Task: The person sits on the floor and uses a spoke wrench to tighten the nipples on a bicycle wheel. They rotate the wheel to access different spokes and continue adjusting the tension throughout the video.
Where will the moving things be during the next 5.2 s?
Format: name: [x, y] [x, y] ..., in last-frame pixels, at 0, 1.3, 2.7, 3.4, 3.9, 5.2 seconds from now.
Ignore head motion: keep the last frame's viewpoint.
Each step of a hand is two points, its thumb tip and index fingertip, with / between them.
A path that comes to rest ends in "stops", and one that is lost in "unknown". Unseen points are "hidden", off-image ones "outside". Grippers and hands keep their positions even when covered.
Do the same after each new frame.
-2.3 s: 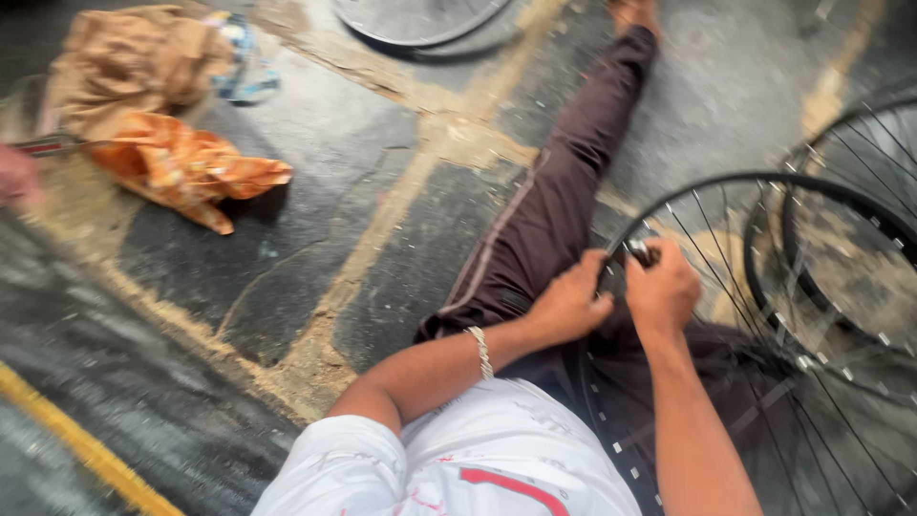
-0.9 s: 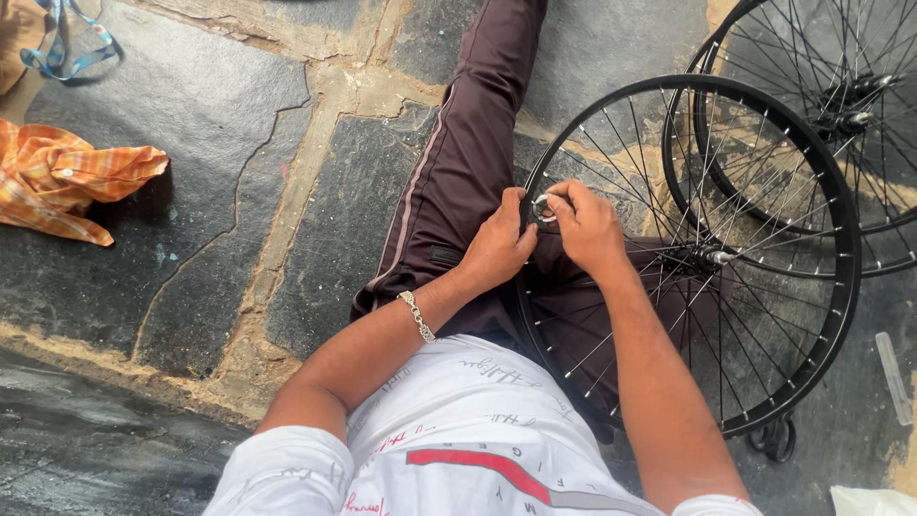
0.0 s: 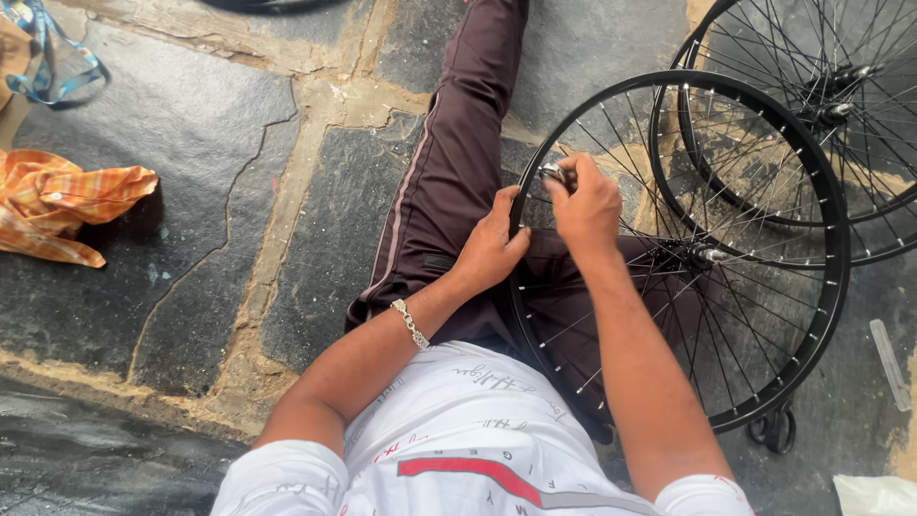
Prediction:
round metal spoke wrench: [555, 173] [535, 199] [536, 195] [573, 161] [562, 178] [564, 186]
left hand: [527, 231]/[517, 189] [522, 232]/[513, 188] [520, 233]/[517, 191] [540, 234]/[535, 190] [534, 233]/[529, 190] [547, 238]/[540, 178]
right hand: [548, 182]/[564, 170] [542, 190]/[540, 185] [531, 208]/[544, 182] [566, 168]/[579, 152] [569, 177]/[570, 168] [559, 192]/[573, 179]

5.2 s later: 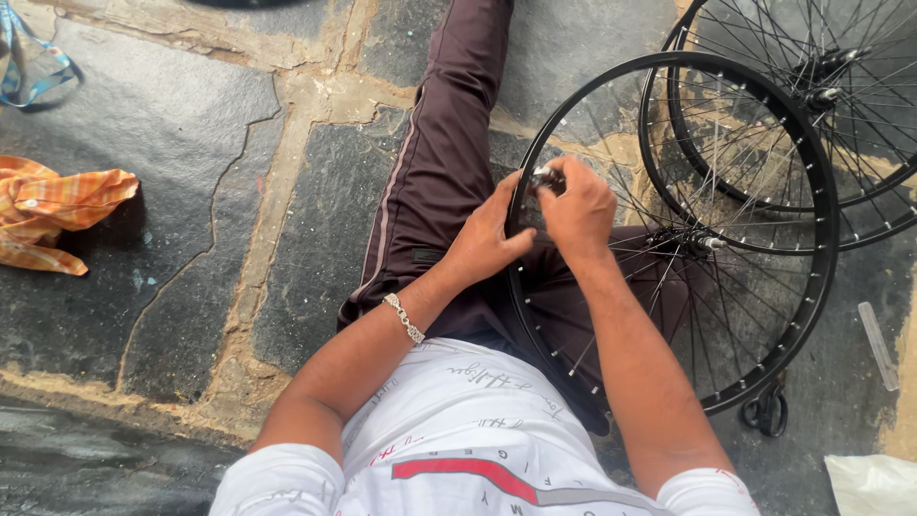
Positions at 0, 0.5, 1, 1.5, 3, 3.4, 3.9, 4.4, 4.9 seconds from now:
round metal spoke wrench: [546, 179] [555, 154] [528, 197] [529, 201] [554, 170] [546, 174] [544, 187] [532, 197] [541, 195]
left hand: [530, 233]/[521, 172] [520, 233]/[507, 192] [518, 234]/[505, 195] [518, 235]/[504, 196] [530, 247]/[521, 181] [519, 243]/[510, 177] [523, 230]/[512, 194] [525, 232]/[512, 196] [529, 234]/[518, 190]
right hand: [541, 186]/[554, 171] [550, 157]/[562, 157] [531, 192]/[535, 185] [535, 189]/[531, 200] [545, 175]/[563, 172] [537, 175]/[554, 175] [540, 189]/[549, 180] [538, 187]/[537, 197] [531, 204]/[545, 185]

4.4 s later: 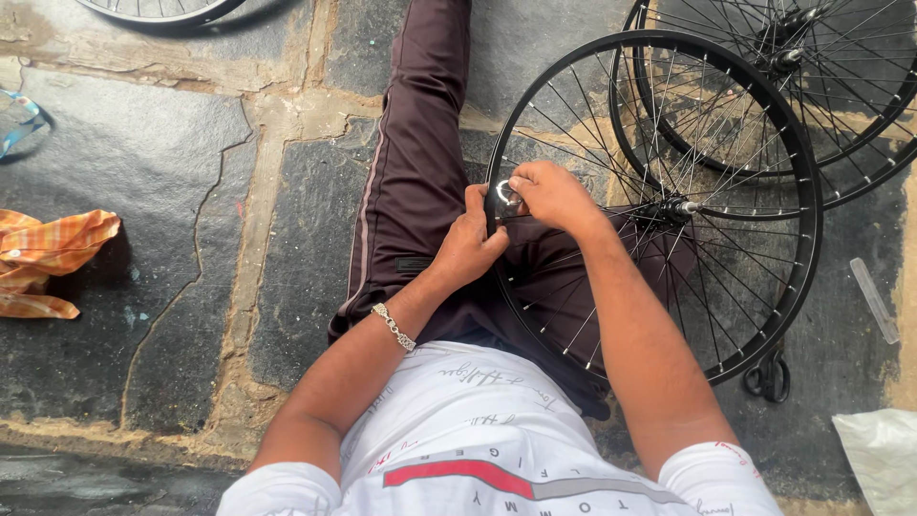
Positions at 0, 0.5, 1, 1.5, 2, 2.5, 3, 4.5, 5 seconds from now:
black spoked bicycle wheel: [658, 209] [658, 214] [655, 209] [653, 210] [653, 210] [654, 207] [652, 211] [646, 227] [645, 227]
round metal spoke wrench: [507, 192] [515, 190] [530, 153] [514, 168] [506, 181] [504, 181] [506, 181] [503, 188] [503, 187]
left hand: [503, 228]/[487, 193] [507, 229]/[492, 187] [505, 234]/[489, 171] [498, 232]/[483, 168] [498, 232]/[479, 168] [496, 232]/[479, 168] [495, 229]/[478, 164] [491, 217]/[484, 187] [491, 217]/[484, 187]
right hand: [512, 182]/[513, 192] [506, 200]/[518, 180] [528, 151]/[529, 152] [519, 173]/[519, 163] [513, 171]/[511, 165] [511, 172]/[508, 168] [500, 188]/[510, 172] [503, 176]/[508, 187] [502, 177]/[504, 180]

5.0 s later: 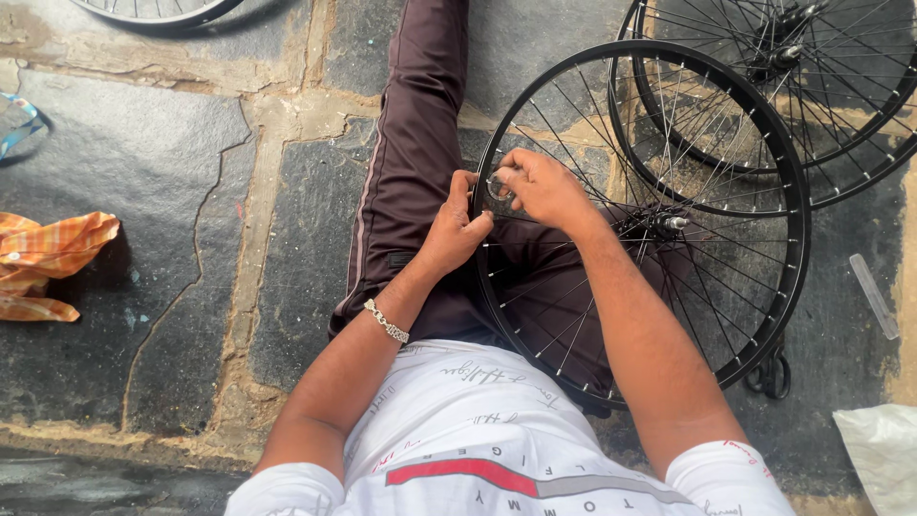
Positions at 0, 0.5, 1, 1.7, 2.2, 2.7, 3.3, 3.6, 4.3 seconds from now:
round metal spoke wrench: [502, 185] [500, 177] [508, 159] [510, 181] [493, 191] [495, 190] [510, 163] [510, 165] [519, 171]
left hand: [490, 215]/[483, 185] [488, 214]/[478, 178] [490, 211]/[480, 159] [486, 213]/[477, 158] [488, 214]/[479, 158] [488, 212]/[479, 155] [492, 212]/[477, 194] stops
right hand: [501, 175]/[502, 177] [493, 183]/[509, 174] [500, 158]/[516, 157] [503, 183]/[514, 175] [497, 182]/[498, 183] [491, 202]/[498, 184] [501, 167]/[511, 166] [506, 170]/[516, 160] [510, 181]/[525, 174]

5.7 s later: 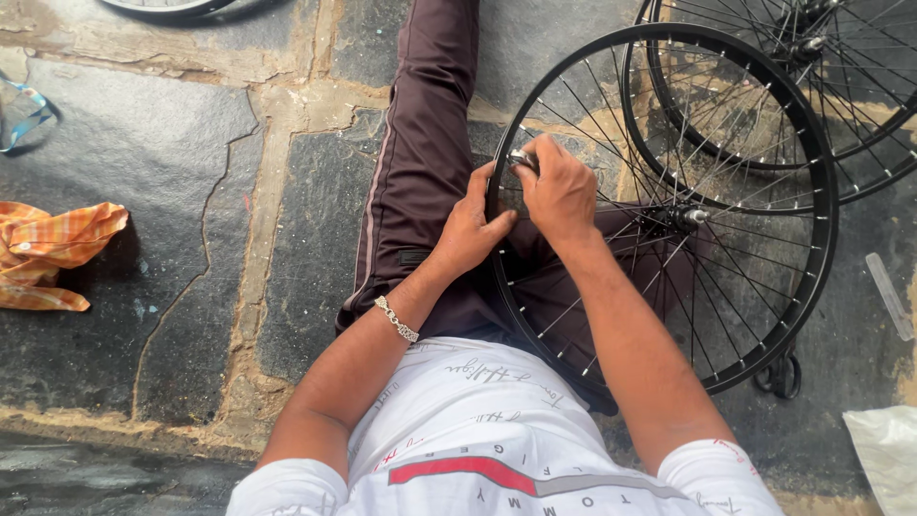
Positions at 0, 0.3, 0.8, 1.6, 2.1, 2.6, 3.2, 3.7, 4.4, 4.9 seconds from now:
round metal spoke wrench: [523, 159] [518, 156] [539, 152] [509, 188] [512, 189] [525, 178] [522, 162] [519, 188] stops
left hand: [512, 217]/[493, 164] [511, 213]/[491, 174] [509, 213]/[489, 180] [512, 211]/[489, 188] [516, 212]/[490, 188] [517, 226]/[497, 163] [510, 230]/[492, 173] [511, 227]/[491, 190] stops
right hand: [516, 166]/[531, 155] [520, 161]/[529, 152] [539, 157]/[548, 150] [515, 177]/[515, 170] [508, 197]/[514, 176] [523, 180]/[532, 173] [520, 169]/[529, 162] [524, 183]/[528, 172] [518, 182]/[519, 193] [518, 180]/[524, 191]

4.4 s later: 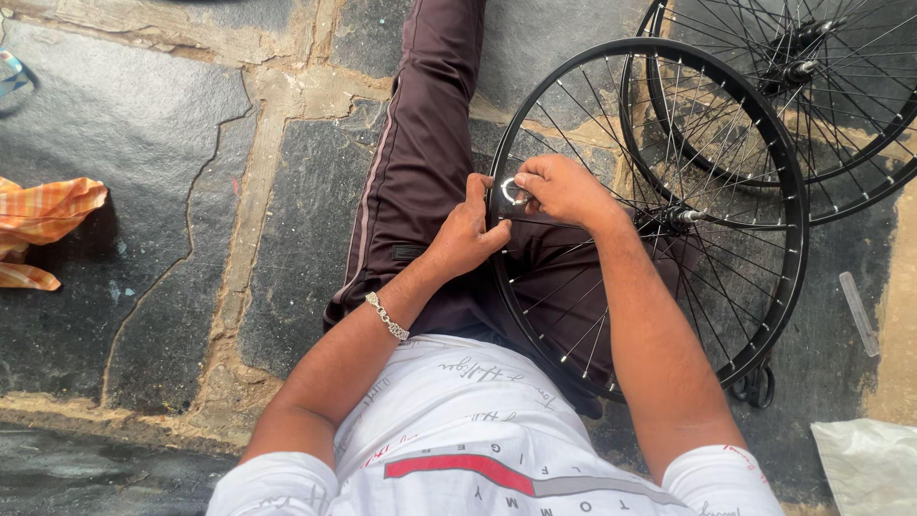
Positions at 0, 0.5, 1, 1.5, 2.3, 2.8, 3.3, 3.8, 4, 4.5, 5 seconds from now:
round metal spoke wrench: [514, 191] [513, 189] [517, 205] [520, 202] [510, 189] [510, 194] [509, 192] [512, 190] [511, 190] [521, 165] [532, 145]
left hand: [506, 225]/[488, 185] [506, 225]/[487, 186] [505, 225]/[488, 188] [503, 227]/[487, 192] [501, 225]/[486, 193] [501, 224]/[485, 189] [504, 225]/[488, 193] [504, 225]/[489, 191] [503, 224]/[489, 191] [512, 217]/[496, 158] [508, 219]/[493, 183]
right hand: [517, 179]/[517, 190] [517, 177]/[521, 188] [511, 190]/[512, 202] [518, 201]/[513, 185] [508, 212]/[505, 176] [510, 217]/[501, 184] [513, 216]/[504, 186] [515, 211]/[505, 191] [509, 213]/[512, 177] [515, 178]/[523, 152] [535, 140]/[537, 140]

